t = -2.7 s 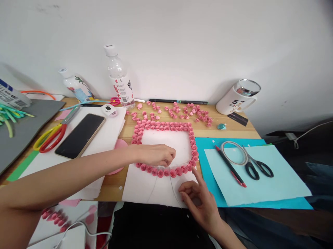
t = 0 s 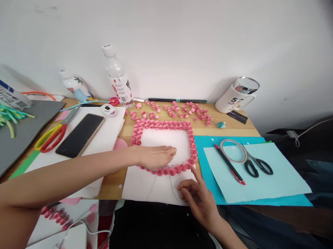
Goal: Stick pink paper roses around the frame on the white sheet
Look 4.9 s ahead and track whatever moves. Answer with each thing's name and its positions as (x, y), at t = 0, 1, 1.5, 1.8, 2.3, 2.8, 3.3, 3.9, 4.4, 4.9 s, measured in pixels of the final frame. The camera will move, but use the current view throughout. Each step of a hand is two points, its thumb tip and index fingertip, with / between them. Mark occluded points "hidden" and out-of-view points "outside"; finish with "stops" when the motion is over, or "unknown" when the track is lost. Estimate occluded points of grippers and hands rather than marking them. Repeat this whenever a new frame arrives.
left hand: (158, 162)/(162, 164) (171, 138)/(169, 141) (167, 160)/(165, 162) (159, 166)/(158, 170) (158, 164)/(160, 167) (159, 165)/(158, 167) (160, 165)/(159, 166) (160, 163)/(159, 166) (164, 167)/(160, 168) (162, 167)/(160, 167)
right hand: (186, 189)/(192, 165) (186, 190)/(193, 164) (186, 193)/(196, 168) (182, 197)/(189, 174) stops

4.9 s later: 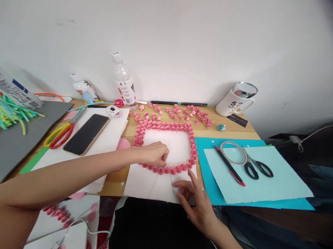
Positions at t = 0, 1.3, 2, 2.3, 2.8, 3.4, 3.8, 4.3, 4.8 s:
white tape backing strip: hidden hidden hidden hidden (147, 142) (139, 233) (135, 221) hidden hidden
small piece of double-sided tape: hidden hidden hidden hidden hidden (188, 168) (187, 174) (177, 170) (167, 134)
left hand: (163, 165)/(161, 165) (163, 165)/(161, 166) (160, 164)/(158, 169) (159, 163)/(156, 166) (148, 140)/(144, 141) (138, 237)/(148, 234) (179, 174)/(181, 178) (175, 170)/(175, 177) (163, 130)/(168, 135)
right hand: (181, 194)/(189, 170) (182, 195)/(189, 171) (182, 195)/(190, 170) (182, 195)/(190, 170) (182, 193)/(189, 169) (197, 172)/(186, 167) (191, 175)/(183, 170) (184, 170)/(173, 172) (167, 138)/(170, 140)

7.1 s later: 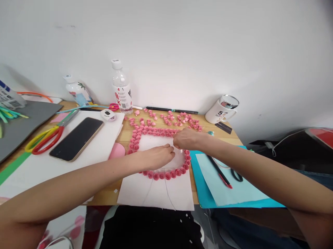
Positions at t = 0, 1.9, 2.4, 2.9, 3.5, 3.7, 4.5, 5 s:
left hand: (162, 156)/(169, 160) (183, 152)/(183, 154) (174, 152)/(173, 155) (181, 148)/(176, 155) (179, 149)/(180, 154) (180, 148)/(180, 148) (178, 149)/(180, 145) (180, 150)/(179, 151)
right hand: (185, 144)/(185, 150) (183, 144)/(180, 145) (190, 173)/(190, 178) (169, 203)/(173, 205) stops

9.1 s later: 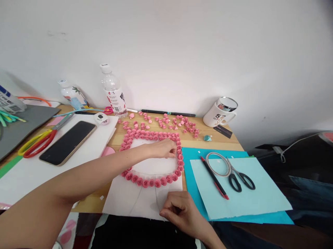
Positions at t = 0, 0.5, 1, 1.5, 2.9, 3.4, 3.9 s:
left hand: (174, 157)/(168, 156) (173, 157)/(170, 156) (175, 158)/(172, 159) (174, 157)/(170, 158) (175, 157)/(171, 158) (176, 157)/(172, 159) (175, 155)/(171, 162)

